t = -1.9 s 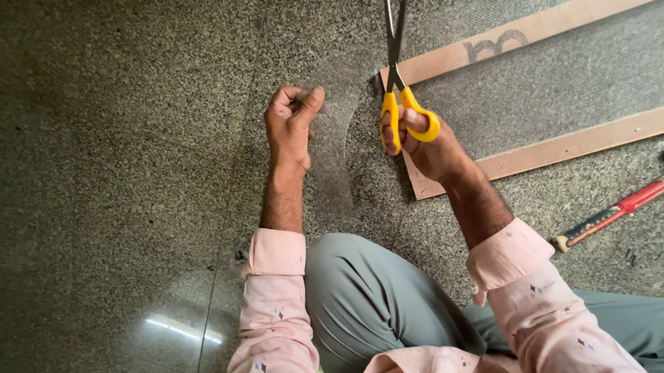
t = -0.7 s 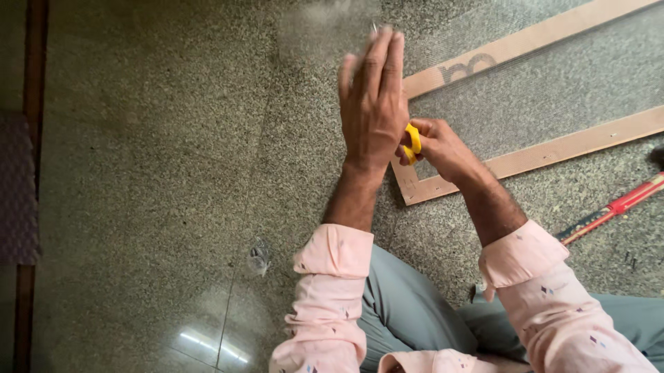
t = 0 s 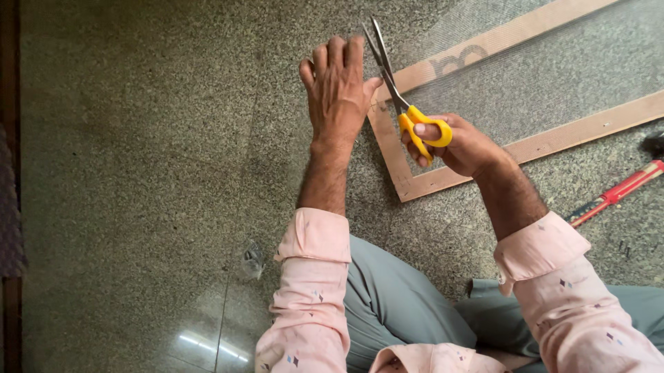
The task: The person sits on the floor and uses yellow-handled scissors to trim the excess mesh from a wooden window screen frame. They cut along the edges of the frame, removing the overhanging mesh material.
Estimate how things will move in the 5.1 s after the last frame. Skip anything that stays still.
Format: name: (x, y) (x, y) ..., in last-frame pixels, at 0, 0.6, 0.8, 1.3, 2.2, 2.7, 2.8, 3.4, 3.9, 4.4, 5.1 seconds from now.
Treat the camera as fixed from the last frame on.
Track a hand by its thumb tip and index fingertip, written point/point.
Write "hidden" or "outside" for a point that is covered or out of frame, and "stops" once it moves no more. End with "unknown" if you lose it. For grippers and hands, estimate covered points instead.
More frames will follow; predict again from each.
yellow-handled scissors: (403, 107) (393, 108) (394, 108) (395, 105) (395, 107) (392, 114) (390, 123) (411, 170) (392, 188) (366, 182) (526, 236)
mesh offcut strip: hidden hidden hidden hidden hidden hidden hidden (289, 189) (296, 186) (296, 187) (244, 255)
left hand: (376, 85)/(358, 44) (373, 84)/(371, 81) (371, 85)/(371, 82) (372, 82)/(372, 82) (370, 84)/(372, 83) (370, 97)/(370, 96) (367, 97)/(360, 96) (345, 89)/(340, 91) (343, 83)/(337, 80) (316, 76)/(313, 77) (194, 224)/(191, 227)
right hand: (417, 127)/(406, 138) (418, 134)/(392, 137) (416, 133)/(393, 138) (418, 134)/(403, 139) (423, 134)/(403, 142) (414, 143)/(394, 145) (401, 149)/(396, 153) (430, 186)/(412, 193) (421, 196)/(400, 214) (382, 204)/(373, 199) (546, 260)/(553, 230)

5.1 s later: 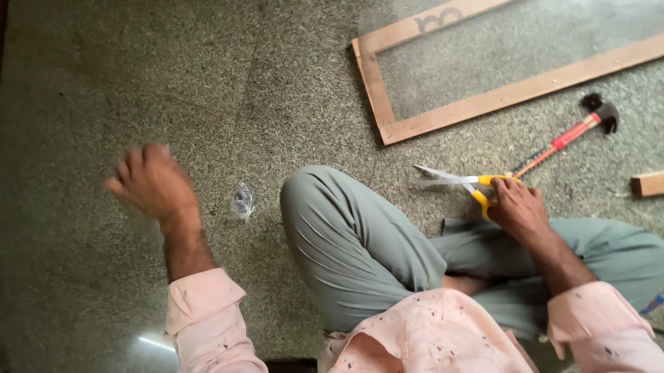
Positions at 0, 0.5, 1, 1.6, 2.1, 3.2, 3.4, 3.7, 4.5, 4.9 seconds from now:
yellow-handled scissors: (472, 183) (454, 194) (449, 206) stops
wooden frame with mesh screen: (519, 47) (519, 47) (534, 50) (526, 60) (528, 57) (478, 78) (482, 80) (479, 81) (487, 86) (498, 71)
mesh offcut strip: (218, 196) (187, 254) stops
left hand: (170, 152)/(165, 156) (348, 99)/(328, 72) (378, 46)/(352, 43) (363, 43)/(346, 40) (361, 52)/(350, 51) (348, 60)/(340, 62) (369, 57)/(357, 64) (365, 64)/(352, 66) (362, 66)/(347, 58) (362, 64)/(353, 63)
right hand: (488, 209)/(493, 182) (472, 205)/(474, 189) (463, 212)/(470, 215) (463, 137)/(467, 135) (460, 139)/(462, 132) (522, 158)/(546, 148) (520, 157)/(549, 147) (522, 156)/(550, 145) (461, 156)/(466, 148) (464, 140)/(459, 141)

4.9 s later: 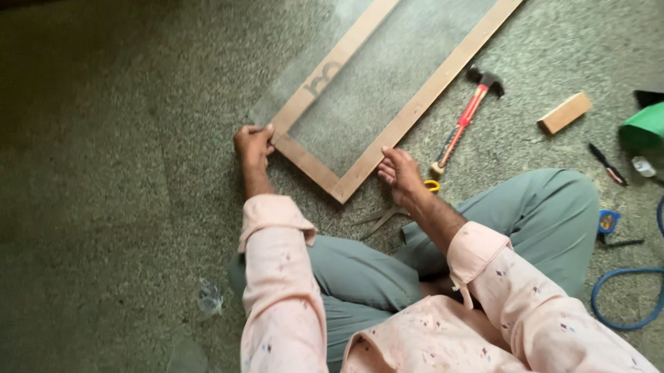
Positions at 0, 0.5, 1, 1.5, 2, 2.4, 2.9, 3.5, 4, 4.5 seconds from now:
yellow-handled scissors: (394, 210) (394, 210) (394, 210) (394, 210) (394, 210) (409, 214) (411, 207) (479, 248) (451, 237) (426, 255)
wooden frame with mesh screen: (389, 78) (455, 80) (445, 100) (444, 74) (443, 96) (446, 96) (449, 95) (449, 127) (450, 150) (448, 156)
left hand: (271, 125)/(264, 128) (318, 163)/(297, 136) (327, 232)/(296, 205) (383, 161)/(376, 160) (384, 163)/(380, 164) (395, 162)/(391, 163) (404, 160)/(401, 162) (391, 179)/(391, 180) (398, 186)/(396, 188) (397, 188)/(396, 192)
right hand: (386, 149)/(386, 150) (473, 152)/(453, 153) (472, 179)/(458, 183) (494, 85)/(501, 89) (416, 227)/(411, 214) (416, 230)/(406, 208) (423, 221)/(428, 201) (509, 275)/(509, 268) (456, 261)/(444, 260) (435, 272)/(421, 280)

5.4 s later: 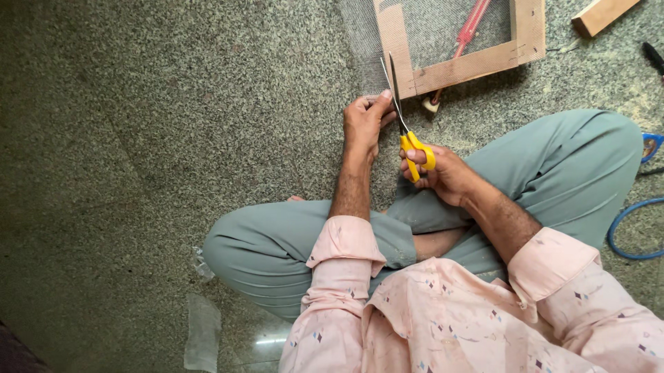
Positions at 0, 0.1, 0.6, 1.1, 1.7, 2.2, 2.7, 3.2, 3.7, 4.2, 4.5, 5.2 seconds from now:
yellow-handled scissors: (406, 133) (406, 133) (405, 135) (405, 135) (405, 135) (405, 135) (407, 132) (406, 135) (402, 124) (402, 126) (404, 125) (396, 113)
wooden frame with mesh screen: (459, 37) (458, 38) (458, 41) (459, 42) (460, 44) (461, 44) (463, 42) (461, 45) (458, 44) (459, 45) (461, 43) (451, 24)
left hand: (387, 93)/(388, 99) (387, 93)/(389, 99) (387, 97)/(388, 102) (388, 96)/(389, 103) (387, 97)/(389, 104) (388, 98)/(388, 105) (388, 97)/(388, 102) (384, 90)/(384, 93) (383, 91)/(383, 94) (382, 91)/(382, 95) (380, 90)/(378, 92) (379, 59)/(375, 67)
right hand: (411, 152)/(403, 153) (411, 154)/(402, 154) (410, 153)/(402, 156) (414, 152)/(402, 157) (413, 153)/(401, 159) (412, 152)/(403, 159) (416, 152)/(402, 156) (411, 155)/(400, 156) (404, 147)/(399, 149) (402, 147)/(400, 152) (405, 149)/(400, 151) (399, 137)/(393, 139)

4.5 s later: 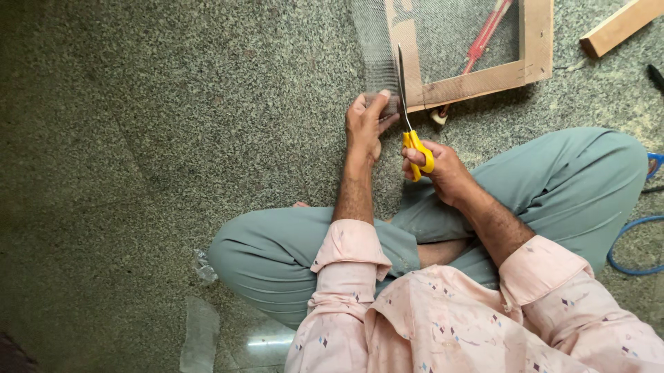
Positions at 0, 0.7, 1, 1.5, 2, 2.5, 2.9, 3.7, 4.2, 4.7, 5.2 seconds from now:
yellow-handled scissors: (409, 128) (401, 116) (399, 112) (397, 114) (396, 104) (395, 97) (397, 97) (390, 90) (389, 88) (391, 86) (387, 63)
wooden frame with mesh screen: (468, 47) (459, 27) (457, 28) (453, 28) (449, 27) (449, 27) (455, 25) (453, 15) (451, 18) (455, 15) (449, 10)
left hand: (385, 92)/(383, 94) (384, 62)/(380, 70) (383, 60)/(378, 70) (381, 61)/(378, 69) (377, 64)/(375, 70) (376, 65)/(374, 69) (374, 66)/(372, 72) (372, 47)/(371, 52) (373, 49)/(372, 55) (372, 52)/(371, 55) (367, 49)/(367, 54)
right hand: (409, 153)/(404, 154) (404, 140)/(398, 142) (403, 136)/(395, 139) (400, 137)/(397, 140) (403, 126)/(393, 130) (397, 121)/(394, 125) (400, 121)/(397, 125) (395, 110)/(390, 118) (393, 107)/(389, 116) (392, 107)/(391, 113) (391, 81)/(387, 94)

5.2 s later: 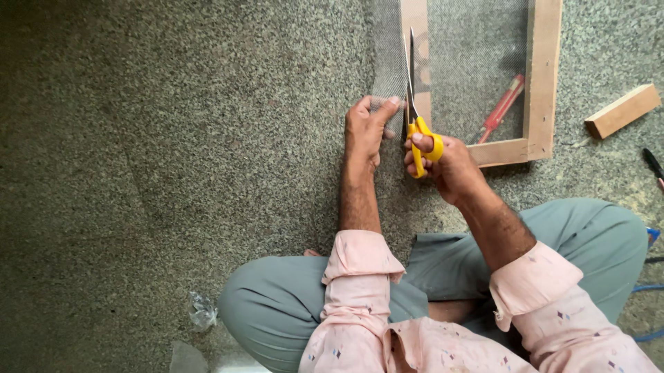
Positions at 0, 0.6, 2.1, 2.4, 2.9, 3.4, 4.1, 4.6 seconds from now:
yellow-handled scissors: (414, 117) (413, 114) (600, 145) outside outside (584, 332) (521, 328) (522, 314)
wooden frame with mesh screen: (479, 78) (479, 75) (503, 9) (564, 44) (555, 169) (581, 237) (574, 239) (581, 246)
left hand: (394, 100)/(394, 103) (395, 101)/(392, 104) (415, 128)/(412, 129) (479, 224)/(481, 203) (510, 280)/(500, 269) (502, 258)/(496, 259) (501, 258)/(504, 255) (509, 264)/(510, 266)
right hand: (417, 136)/(409, 145) (417, 130)/(409, 142) (585, 156)/(589, 154) outside outside/(662, 303) (596, 369)/(570, 342) (532, 360)/(516, 361) (527, 344)/(516, 346)

